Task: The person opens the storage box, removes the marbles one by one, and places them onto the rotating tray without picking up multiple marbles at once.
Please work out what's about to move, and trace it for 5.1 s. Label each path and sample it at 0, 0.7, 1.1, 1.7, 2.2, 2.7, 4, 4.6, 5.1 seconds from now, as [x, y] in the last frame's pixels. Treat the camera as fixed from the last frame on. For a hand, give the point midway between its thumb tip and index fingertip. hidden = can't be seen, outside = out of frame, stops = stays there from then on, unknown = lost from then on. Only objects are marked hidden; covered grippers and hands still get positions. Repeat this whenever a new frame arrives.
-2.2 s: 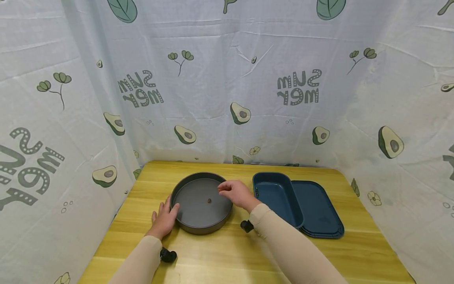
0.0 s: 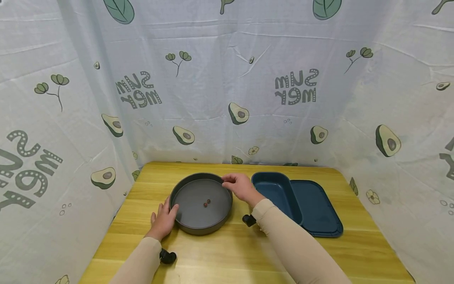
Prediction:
dark glass marble: hidden hidden hidden hidden hidden hidden hidden [256, 189] [249, 180]
right hand: [230, 183] [268, 180] [268, 194] [265, 199] [265, 199] [265, 199] [265, 198] [266, 191] [257, 184]

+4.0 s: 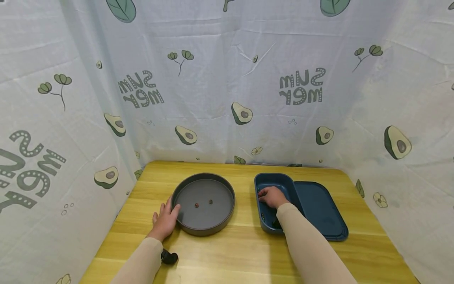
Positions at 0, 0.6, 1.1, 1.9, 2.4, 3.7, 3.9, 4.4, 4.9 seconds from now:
dark glass marble: hidden [258, 192] [250, 183] [225, 188] [214, 191] [209, 193] [208, 194] [198, 215] [198, 215]
right hand: [268, 200] [269, 192] [260, 185] [237, 187] [227, 189] [222, 190] [222, 191] [229, 184] [262, 174]

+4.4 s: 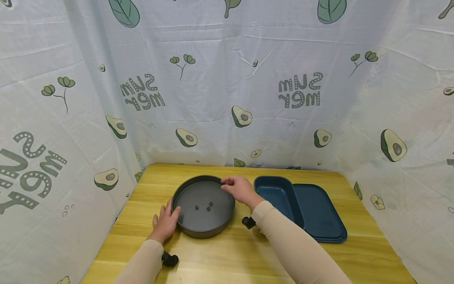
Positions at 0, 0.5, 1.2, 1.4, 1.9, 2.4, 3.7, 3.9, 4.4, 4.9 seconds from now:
right hand: [229, 186] [261, 176] [269, 198] [268, 199] [267, 199] [267, 200] [267, 200] [268, 200] [268, 198] [267, 187]

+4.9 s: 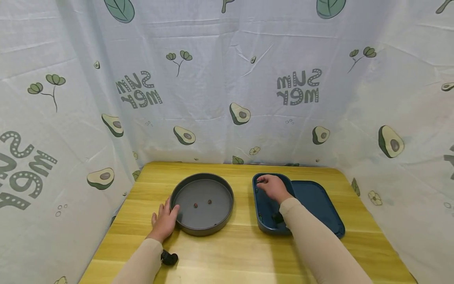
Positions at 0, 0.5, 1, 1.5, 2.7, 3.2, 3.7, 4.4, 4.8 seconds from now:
dark glass marble: [258, 183] [242, 184] [220, 192] [212, 195] [197, 211] stops
right hand: [266, 185] [250, 185] [228, 193] [222, 198] [239, 182] [265, 181] [264, 188] [265, 192] [265, 194]

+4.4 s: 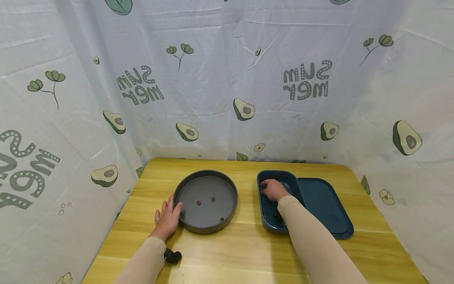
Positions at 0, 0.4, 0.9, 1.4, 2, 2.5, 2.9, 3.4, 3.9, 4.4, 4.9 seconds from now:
clear greenish marble: hidden hidden hidden hidden hidden [264, 190] [261, 187] [255, 184] [247, 185] [242, 185] [229, 193]
right hand: [270, 191] [269, 193] [270, 195] [270, 195] [270, 194] [273, 189] [272, 184] [267, 179] [260, 178] [256, 178] [243, 183]

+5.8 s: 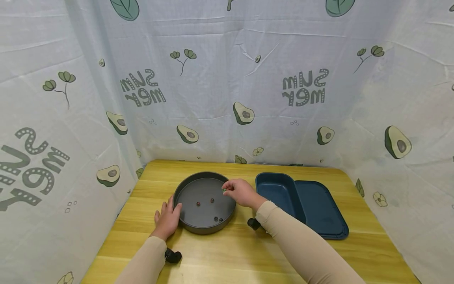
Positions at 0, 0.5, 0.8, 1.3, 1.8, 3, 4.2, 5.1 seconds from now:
clear greenish marble: [224, 190] [226, 192] [202, 212] stops
dark green marble: [263, 217] [263, 217] [263, 217] [263, 217] [263, 217] [263, 217] [263, 210] [262, 207]
right hand: [231, 193] [230, 195] [233, 191] [264, 177] [271, 202] [277, 222] [273, 213] [272, 210]

